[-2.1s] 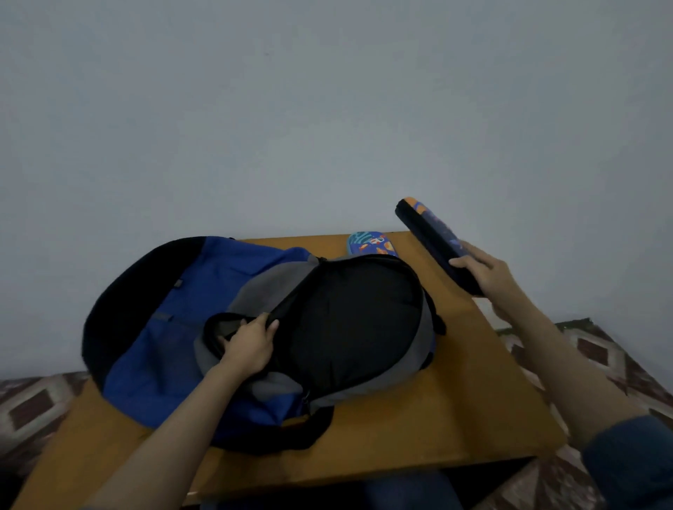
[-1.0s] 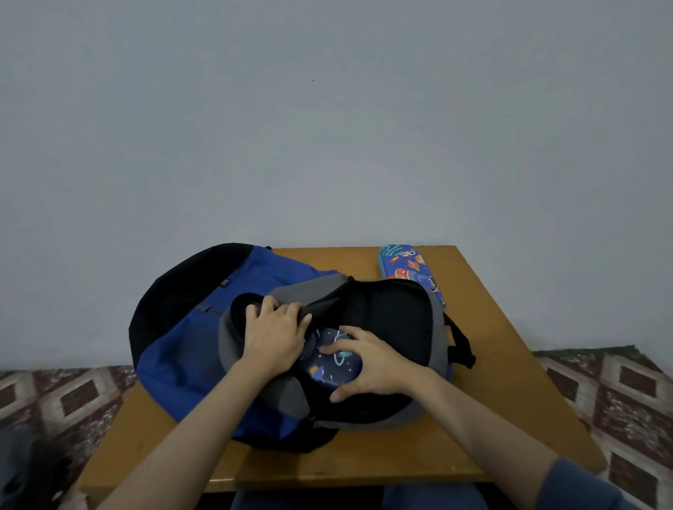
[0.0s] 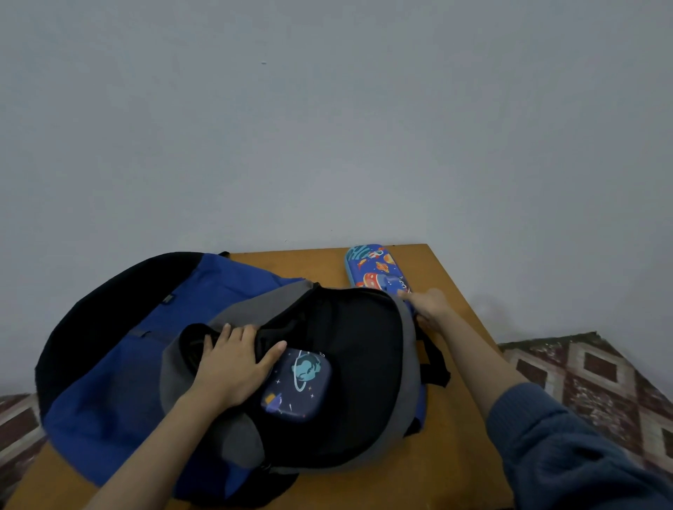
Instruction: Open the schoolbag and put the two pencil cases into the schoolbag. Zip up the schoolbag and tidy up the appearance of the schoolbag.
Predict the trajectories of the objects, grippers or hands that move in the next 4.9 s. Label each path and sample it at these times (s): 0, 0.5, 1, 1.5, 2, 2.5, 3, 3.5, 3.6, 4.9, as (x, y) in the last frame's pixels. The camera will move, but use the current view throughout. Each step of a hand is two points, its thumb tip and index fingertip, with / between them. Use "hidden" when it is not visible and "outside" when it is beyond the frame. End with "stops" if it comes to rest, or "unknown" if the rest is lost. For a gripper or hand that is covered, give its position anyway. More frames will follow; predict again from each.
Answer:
blue, gray and black backpack: (223, 368) (223, 366) (229, 368) (227, 368) (228, 371) (231, 371) (235, 379) (240, 374) (241, 370) (196, 361)
bright blue cartoon pencil case: (377, 277) (440, 287) (379, 318) (292, 317) (296, 326) (309, 333) hidden hidden hidden hidden
left hand: (280, 339)/(260, 326) (277, 338)/(257, 334) (249, 303)/(233, 309) (250, 300)/(235, 302) (251, 322)/(239, 312) (210, 329)/(202, 334) (334, 388)/(344, 372) (282, 464)/(266, 428) (275, 436)/(251, 449) (265, 439)/(264, 378)
right hand: (396, 292)/(405, 306) (479, 281)/(484, 289) (430, 277)/(430, 290) (323, 281)/(333, 297) (323, 330)/(310, 324) (374, 272)/(359, 269) (394, 284)/(380, 286) (285, 445)/(304, 470) (271, 482)/(288, 495) (313, 389)/(325, 420)

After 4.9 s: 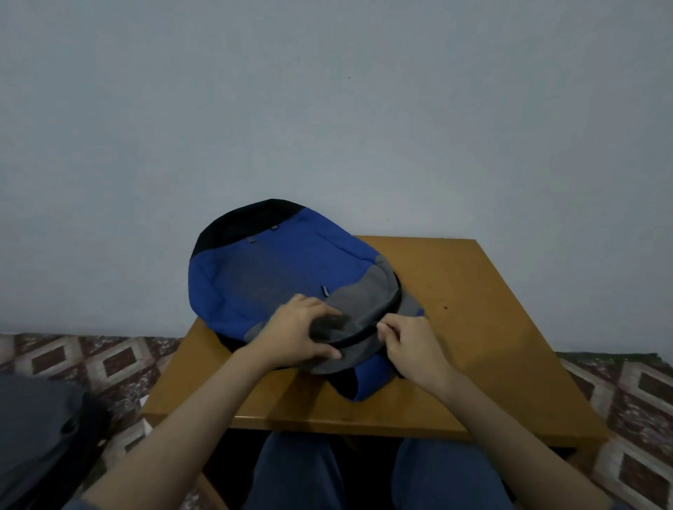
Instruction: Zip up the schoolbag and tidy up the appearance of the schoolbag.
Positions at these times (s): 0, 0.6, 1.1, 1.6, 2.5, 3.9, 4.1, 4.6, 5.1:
blue, gray and black backpack: (297, 289) (290, 295) (282, 304) (323, 299) (328, 310) (356, 321) (360, 318) (354, 249) (358, 247)
left hand: (342, 349)/(340, 311) (362, 349)/(348, 345) (358, 346)/(338, 357) (467, 295)/(451, 290) (355, 274)/(359, 257) (299, 273)/(288, 287) (297, 273)/(288, 281) (271, 197)/(273, 197) (298, 225)/(296, 227)
right hand: (379, 320)/(386, 343) (389, 309)/(392, 330) (387, 299)/(390, 314) (473, 293)/(471, 305) (310, 345)/(295, 325) (398, 276)/(413, 291) (404, 274)/(407, 281) (420, 202)/(417, 205) (411, 218)/(407, 219)

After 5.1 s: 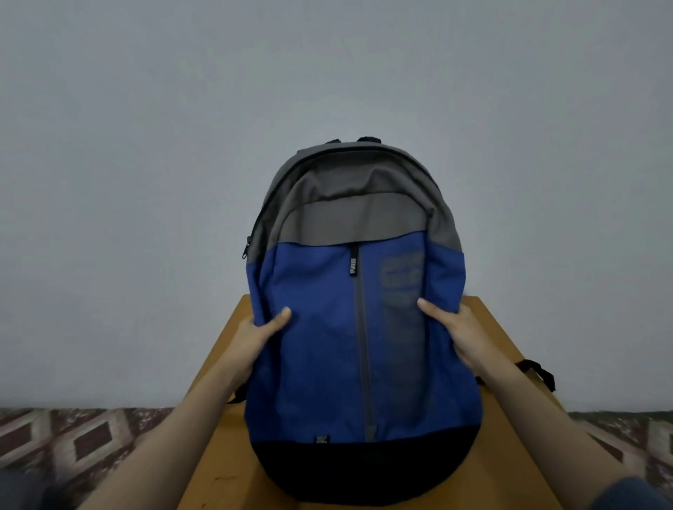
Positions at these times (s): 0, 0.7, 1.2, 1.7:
blue, gray and black backpack: (361, 326) (352, 248) (334, 235) (334, 245)
left hand: (295, 304)/(293, 302) (316, 270)/(304, 252) (305, 249)/(298, 243) (296, 260)/(259, 231)
right hand: (416, 297)/(411, 292) (375, 259)/(387, 238) (356, 247)/(363, 231) (355, 255)/(384, 234)

